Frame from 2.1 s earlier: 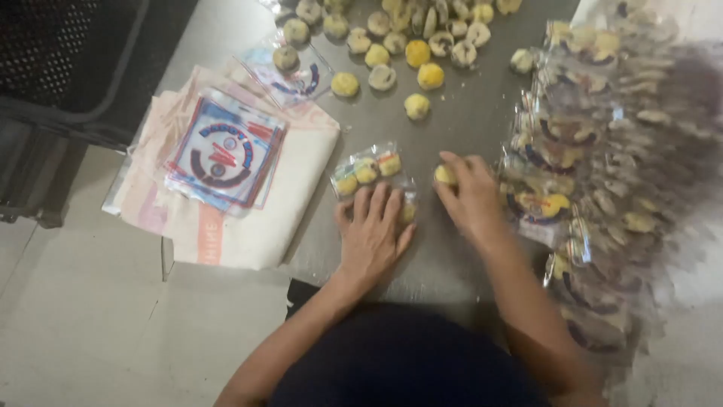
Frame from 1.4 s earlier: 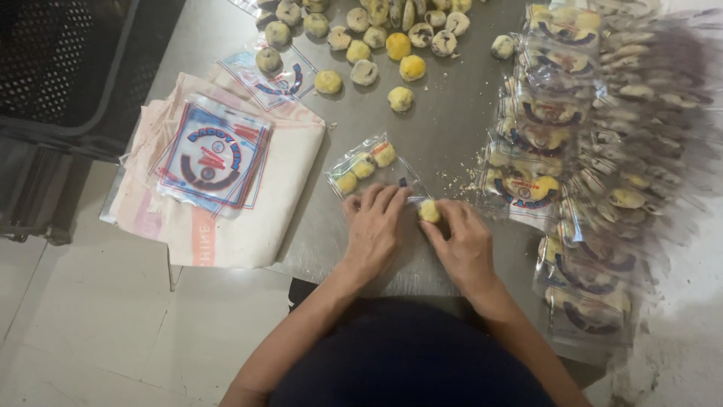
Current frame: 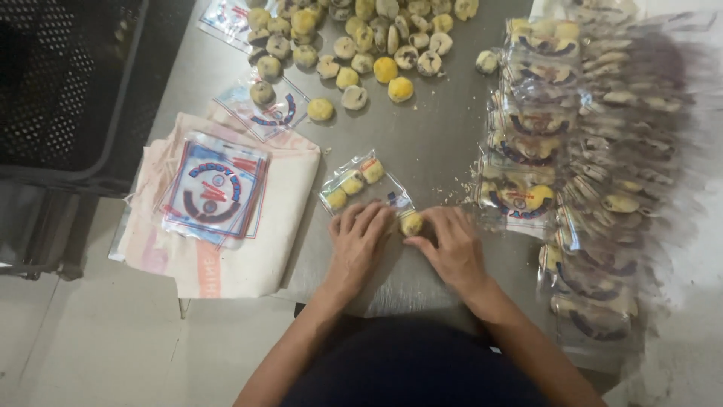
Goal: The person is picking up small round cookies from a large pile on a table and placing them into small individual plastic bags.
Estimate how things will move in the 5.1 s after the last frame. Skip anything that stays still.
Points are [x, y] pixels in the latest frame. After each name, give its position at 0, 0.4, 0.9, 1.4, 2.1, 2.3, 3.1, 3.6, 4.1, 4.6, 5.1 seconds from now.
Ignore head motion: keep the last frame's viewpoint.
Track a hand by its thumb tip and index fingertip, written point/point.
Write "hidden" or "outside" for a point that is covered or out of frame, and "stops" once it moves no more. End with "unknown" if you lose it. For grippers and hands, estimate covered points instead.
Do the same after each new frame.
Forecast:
clear printed bag of yellow cookies: [361, 194] [352, 192] [357, 197] [364, 202] [370, 187] [371, 172] [368, 187] [359, 186] [362, 198] stops
round yellow cookie: [412, 223] [397, 212] hidden hidden hidden hidden hidden hidden hidden hidden hidden
clear printed bag of pale cookies: hidden hidden hidden hidden [641, 39] [628, 33] outside [405, 118] [405, 130] [415, 136] [412, 139]
left hand: [389, 230]/[394, 210] [390, 226]/[384, 197] [395, 226]/[394, 199] [394, 206]/[395, 200] [369, 245]/[368, 211] [366, 208]/[370, 201] [366, 232]/[367, 209] [360, 236]/[359, 215] [405, 178]/[397, 137] [416, 161]/[410, 104] [404, 149]/[413, 127]
right hand: [406, 239]/[422, 214] [398, 227]/[404, 201] [406, 217]/[403, 209] [405, 235]/[404, 236] outside/[682, 2] [675, 26]/[642, 30] outside [428, 106]/[409, 110] [445, 166]/[440, 108] [438, 186]/[443, 177] [429, 166]/[435, 169]

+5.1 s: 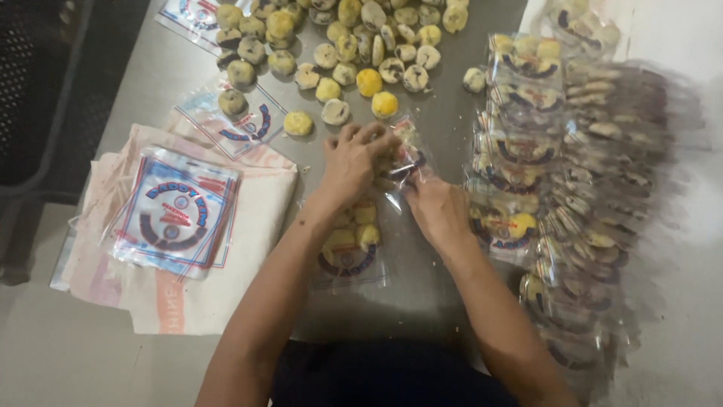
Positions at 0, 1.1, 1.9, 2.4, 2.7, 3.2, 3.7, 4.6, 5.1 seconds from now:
clear printed bag of pale cookies: [395, 156] [391, 147] [399, 167] [399, 167] [399, 167] [389, 147] [390, 151] [380, 143] [382, 150]
round pale cookie: hidden [414, 217] [415, 226] [415, 226] [415, 226] [424, 208] [432, 193] hidden hidden
left hand: [387, 168]/[398, 145] [405, 219]/[414, 180] [430, 376]/[438, 378] [426, 360]/[438, 361] [392, 237]/[403, 214] [420, 212]/[427, 152] [415, 194]/[420, 163] [398, 190]/[387, 154] [389, 185]/[379, 157]
right hand: [413, 186]/[419, 189] [426, 236]/[425, 224] outside outside [455, 232]/[454, 225] [424, 238]/[428, 210] [425, 208]/[447, 184] [420, 165]/[421, 164] [424, 180]/[423, 176]

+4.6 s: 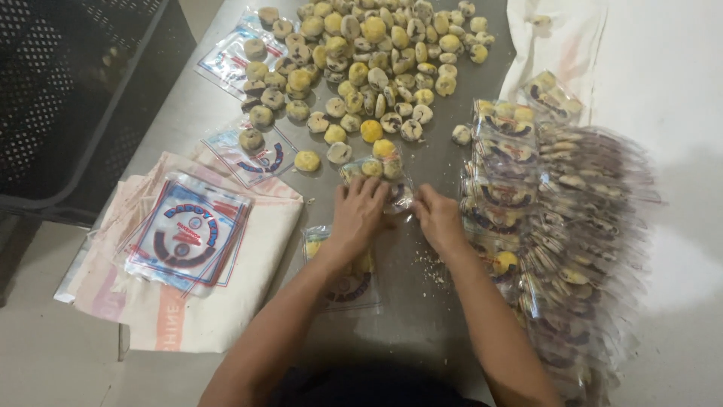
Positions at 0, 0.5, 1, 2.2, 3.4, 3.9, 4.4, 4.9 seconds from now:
left hand: [394, 224]/[385, 191] [386, 219]/[378, 194] [384, 209]/[383, 203] [371, 202]/[371, 195] [380, 218]/[385, 209] [384, 215]/[382, 214] [365, 215]/[377, 217] [375, 226]/[382, 218]
right hand: [414, 202]/[415, 202] [418, 216]/[416, 212] [399, 222]/[403, 200] [389, 208]/[393, 198] [411, 221]/[399, 205] [411, 226]/[406, 215] [395, 214]/[391, 215] [399, 219]/[394, 222]

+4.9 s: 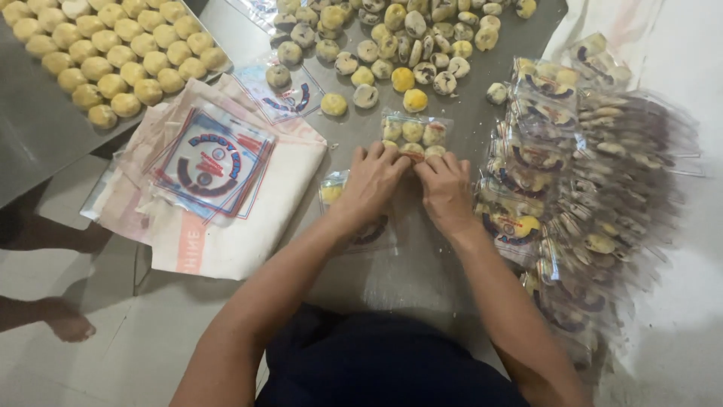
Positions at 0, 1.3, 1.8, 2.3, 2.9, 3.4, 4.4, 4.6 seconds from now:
clear printed bag of yellow cookies: [359, 218] [360, 197] [358, 192] [358, 181] [356, 181] [357, 186] [410, 134] [410, 126]
left hand: [398, 174]/[406, 167] [338, 226]/[336, 202] [334, 221]/[327, 205] [325, 218]/[325, 198] [322, 217]/[322, 220] [330, 225]/[335, 222] [365, 181]/[379, 130] [381, 178]/[395, 150]
right hand: [423, 169]/[417, 172] [399, 194]/[405, 176] [360, 231]/[359, 205] [333, 219]/[325, 193] [325, 202]/[332, 195] [363, 230]/[349, 203] [438, 119]/[428, 121] [418, 143]/[406, 135]

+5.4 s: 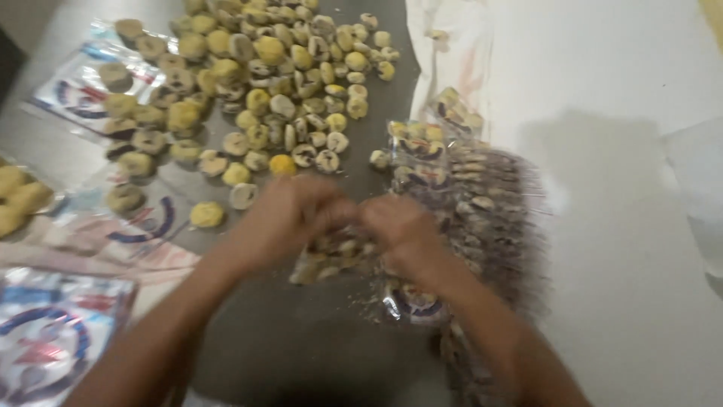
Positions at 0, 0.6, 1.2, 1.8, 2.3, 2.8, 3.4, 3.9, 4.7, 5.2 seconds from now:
clear printed bag of yellow cookies: [337, 251] [503, 78] [484, 96] [465, 122] [464, 131] [462, 139] [464, 142] [465, 123] hidden hidden
clear printed bag of pale cookies: [337, 260] [503, 84] [484, 99] [465, 127] [465, 136] [464, 144] [466, 148] [467, 131] hidden hidden
filled clear cookie packet: [456, 113] [459, 111] [469, 132] [416, 143] [427, 141] [424, 151] [426, 155] [427, 153] hidden hidden
empty clear printed plastic bag: [45, 333] hidden hidden hidden hidden hidden hidden hidden [51, 328] [66, 313]
left hand: [350, 209]/[345, 206] [428, 112]/[442, 102] [475, 133]/[485, 127] [392, 135]/[393, 113] [412, 134]/[408, 128] [417, 141]/[403, 135] [442, 150]/[439, 139] [434, 155]/[437, 132] [119, 375]/[111, 365] [127, 353]/[96, 345]
right hand: [362, 237]/[361, 221] [542, 71]/[539, 74] [525, 103]/[497, 101] [473, 129]/[482, 129] [447, 102]/[450, 107] [442, 116]/[456, 121] [446, 112]/[456, 123] [453, 98]/[464, 111] [373, 154]/[359, 139] [290, 337]/[273, 315]

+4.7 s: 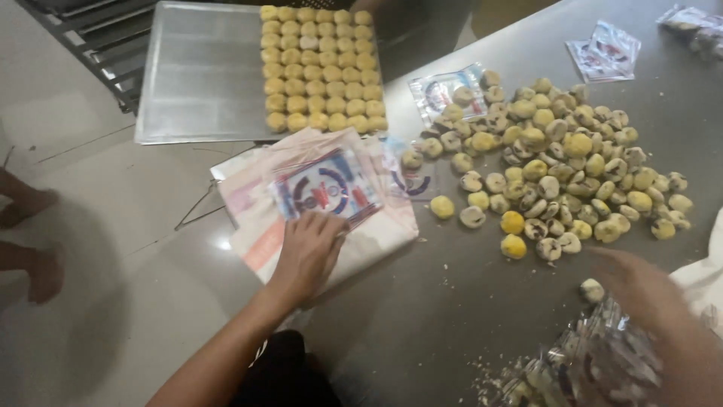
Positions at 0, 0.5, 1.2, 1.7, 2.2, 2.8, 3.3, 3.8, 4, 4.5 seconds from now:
empty clear printed plastic bag: [324, 192] [323, 187] [334, 192] [308, 267] [311, 345] outside [433, 360] [437, 288] [445, 281] [442, 255]
left hand: [343, 244]/[347, 235] [345, 239]/[345, 219] [333, 240]/[333, 240] [287, 320]/[300, 319] unknown
right hand: [602, 278]/[596, 257] [416, 335]/[420, 308] [369, 323]/[393, 295] [318, 312]/[320, 305] [329, 397]/[333, 395] outside [477, 381]/[461, 404] [452, 309]/[446, 326] [438, 295]/[440, 301] [554, 233]/[559, 234]

